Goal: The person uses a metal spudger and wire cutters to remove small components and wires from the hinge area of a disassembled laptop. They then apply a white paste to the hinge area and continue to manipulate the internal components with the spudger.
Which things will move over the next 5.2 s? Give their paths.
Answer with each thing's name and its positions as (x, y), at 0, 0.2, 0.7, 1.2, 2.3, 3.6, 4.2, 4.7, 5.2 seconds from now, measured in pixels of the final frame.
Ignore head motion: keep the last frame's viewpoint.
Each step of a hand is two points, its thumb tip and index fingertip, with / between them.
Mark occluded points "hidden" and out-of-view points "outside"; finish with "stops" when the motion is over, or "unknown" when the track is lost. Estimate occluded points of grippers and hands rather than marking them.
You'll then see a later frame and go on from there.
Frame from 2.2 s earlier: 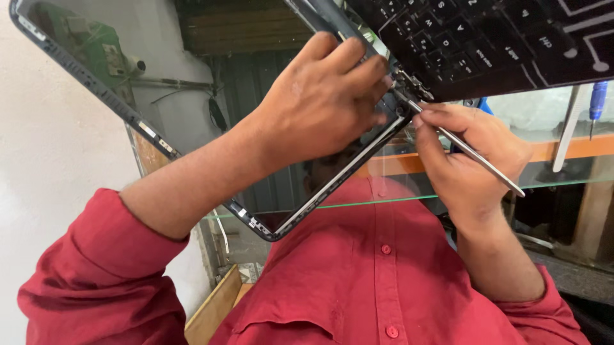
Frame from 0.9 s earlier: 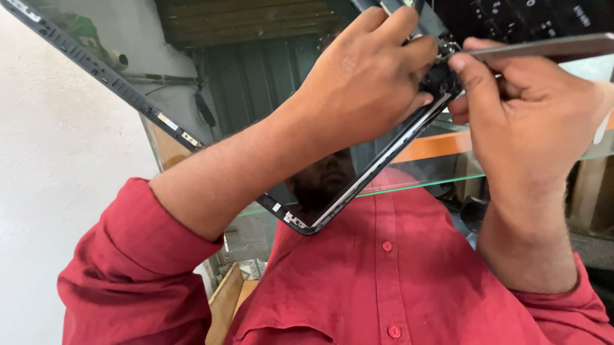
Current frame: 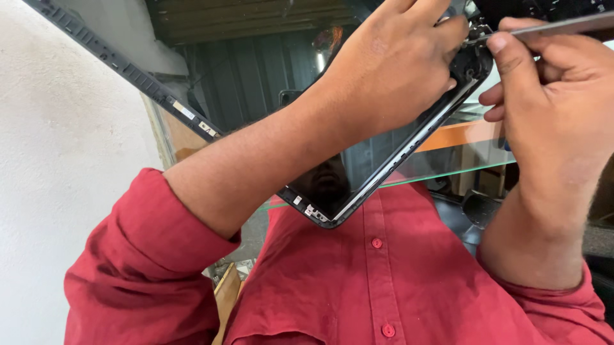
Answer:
open black laptop: (297, 48) (305, 47) (307, 44) (319, 42) (317, 40) (335, 2) (335, 21) (329, 13) (320, 15)
pointed metal spudger (tweezers): (547, 30) (516, 11) (576, 21) outside (606, 12) outside outside (467, 126) (447, 101)
left hand: (443, 95)/(431, 77) (441, 87)/(430, 80) (446, 52)/(445, 44) (451, 55)/(451, 49) (452, 63)/(441, 60) (451, 38)/(455, 30) (474, 23)/(477, 11) (466, 35)/(460, 27) (460, 19)/(465, 8)
right hand: (495, 36)/(500, 30) (486, 27)/(491, 26) (511, 40)/(513, 31) (512, 37)/(525, 45) (528, 31)/(551, 6) outside outside (477, 144)/(484, 137) (451, 129)/(459, 113)

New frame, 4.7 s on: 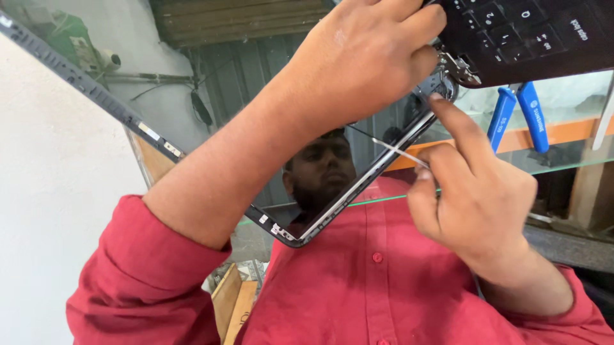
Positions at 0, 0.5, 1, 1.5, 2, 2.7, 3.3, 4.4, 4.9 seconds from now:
open black laptop: (278, 48) (270, 49) (265, 47) (265, 50) (264, 54) (274, 33) (282, 41) (272, 20) (269, 24)
pointed metal spudger (tweezers): (408, 156) (393, 132) (391, 134) (388, 137) (402, 191) outside (593, 68) (563, 97) (563, 97)
left hand: (409, 68)/(403, 61) (402, 53)/(405, 44) (403, 54)/(402, 45) (402, 54)/(402, 45) (408, 60)/(403, 47) (404, 71)/(394, 61) (402, 84)/(402, 62) (403, 70)/(403, 54) (401, 67)/(396, 53)
right hand: (428, 171)/(434, 164) (405, 155)/(412, 140) (403, 154)/(409, 148) (398, 151)/(403, 142) (420, 189)/(417, 178) (609, 157)/(607, 123) (575, 108)/(591, 84) (394, 138)/(408, 108) (392, 136)/(399, 113)

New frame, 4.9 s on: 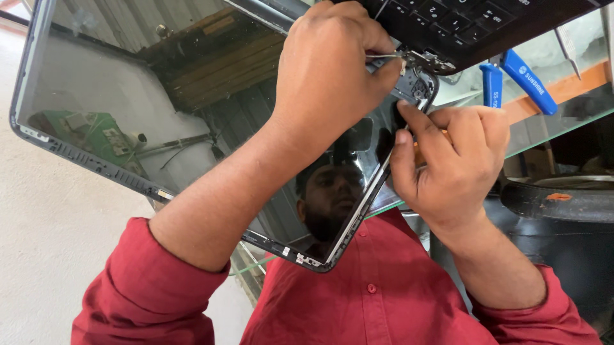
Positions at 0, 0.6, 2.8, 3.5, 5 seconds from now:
open black laptop: (259, 62) (265, 61) outside (265, 7) (287, 43)
small white glue tube: hidden hidden outside outside (472, 181)
tiny white glue cap: hidden hidden hidden outside (465, 177)
left hand: (392, 62)/(383, 51) (391, 65)/(379, 55) (390, 67)/(376, 51) (399, 60)/(394, 45) (470, 185)/(440, 189)
right hand: (402, 129)/(403, 105) (398, 130)/(398, 108) outside outside (458, 179)/(472, 171)

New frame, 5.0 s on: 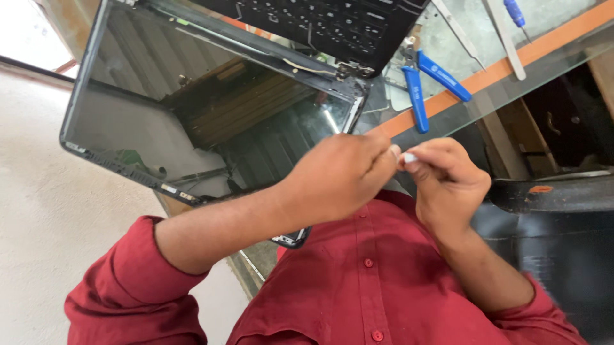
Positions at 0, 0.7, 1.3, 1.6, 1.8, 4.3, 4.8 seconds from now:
open black laptop: (245, 62) (242, 69) (226, 77) (220, 89) (216, 89) hidden hidden
small white glue tube: (409, 157) (442, 136) (382, 125) (363, 110) (359, 108) (334, 103) (356, 119)
tiny white glue cap: (396, 151) (390, 117) stops
left hand: (396, 155)/(379, 164) (322, 92)/(327, 83) (332, 76)/(326, 71) (331, 67)/(333, 63) (335, 64)/(336, 61) unknown
right hand: (406, 162)/(414, 153) (439, 142)/(447, 136) (394, 129)/(402, 123) (386, 114)/(389, 105) (383, 111)/(386, 103) (385, 114)/(372, 101) (394, 125)/(385, 112)

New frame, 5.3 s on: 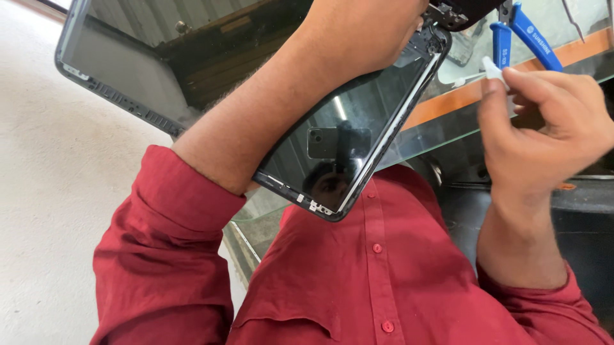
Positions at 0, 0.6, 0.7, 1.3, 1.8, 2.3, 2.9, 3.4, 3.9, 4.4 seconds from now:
open black laptop: (273, 29) (288, 25) (291, 25) (294, 42) (290, 21) (293, 26) (293, 25) (299, 31) stops
small white glue tube: (493, 71) (590, 37) (593, 27) outside outside outside stops
left hand: (417, 23)/(410, 6) (406, 4)/(405, 0) (407, 3)/(404, 3) (414, 14)/(408, 19) (412, 17)/(403, 22) (411, 16)/(406, 15) (409, 11)/(406, 9) (414, 1)/(413, 2) outside (426, 34)/(422, 30)
right hand: (500, 97)/(507, 83) (585, 76)/(602, 57) (593, 60)/(610, 42) outside outside outside (455, 47)/(446, 25) (477, 40)/(447, 22) (474, 36)/(448, 23) (466, 38)/(450, 25)

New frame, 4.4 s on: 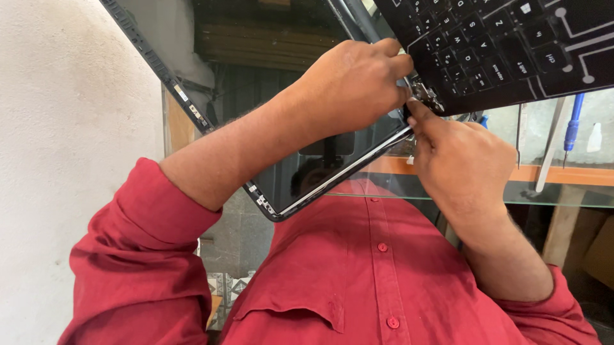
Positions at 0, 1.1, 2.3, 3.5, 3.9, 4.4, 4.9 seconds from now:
open black laptop: (302, 53) (303, 58) (300, 56) (303, 36) (303, 36) (294, 34) (298, 34)
pointed metal spudger (tweezers): (521, 129) (521, 129) (521, 129) (555, 181) (434, 214) (433, 138) (430, 134)
left hand: (392, 103)/(392, 98) (392, 116)/(381, 107) (383, 96)/(393, 91) (399, 126)/(423, 118) (360, 162)/(377, 145) (360, 99)/(364, 89) (362, 98)/(366, 85)
right hand: (419, 122)/(413, 105) (416, 126)/(413, 110) (451, 146)/(453, 141) (521, 203)/(511, 195) (391, 198)/(397, 182) (413, 127)/(415, 125) (406, 121)/(406, 119)

